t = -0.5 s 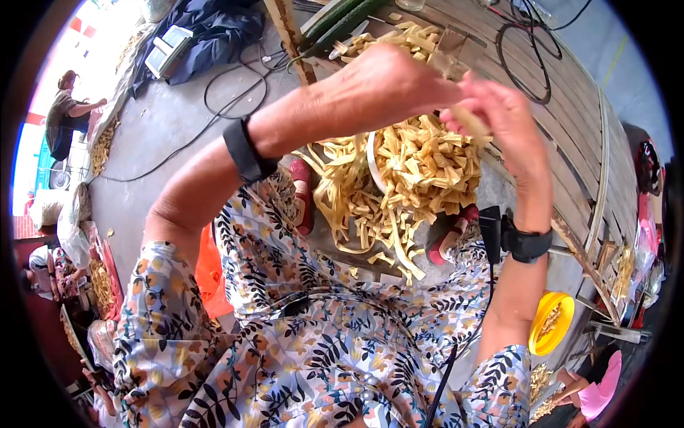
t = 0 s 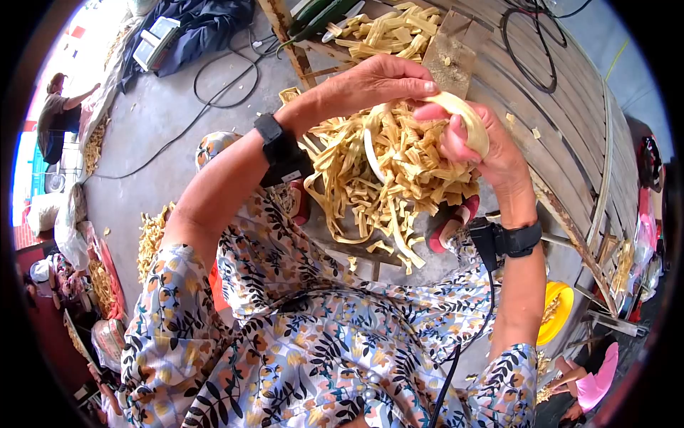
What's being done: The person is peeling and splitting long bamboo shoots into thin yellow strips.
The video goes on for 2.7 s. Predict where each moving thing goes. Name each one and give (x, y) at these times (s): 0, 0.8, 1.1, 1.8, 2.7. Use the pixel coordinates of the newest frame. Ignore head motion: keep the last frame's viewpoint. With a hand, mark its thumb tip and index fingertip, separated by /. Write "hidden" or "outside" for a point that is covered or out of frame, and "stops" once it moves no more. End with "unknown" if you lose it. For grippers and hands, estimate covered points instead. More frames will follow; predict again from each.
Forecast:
pale yellow strip: (466, 116) (435, 112) (448, 91) (458, 90) (484, 71)
left hand: (432, 94)/(431, 96) (432, 107)/(451, 126) (433, 78)/(439, 85) (443, 79)/(443, 89) (430, 74)/(426, 86)
right hand: (451, 125)/(424, 117) (429, 115)/(428, 96) (440, 94)/(444, 91) (480, 75)/(478, 74) (479, 70)/(479, 71)

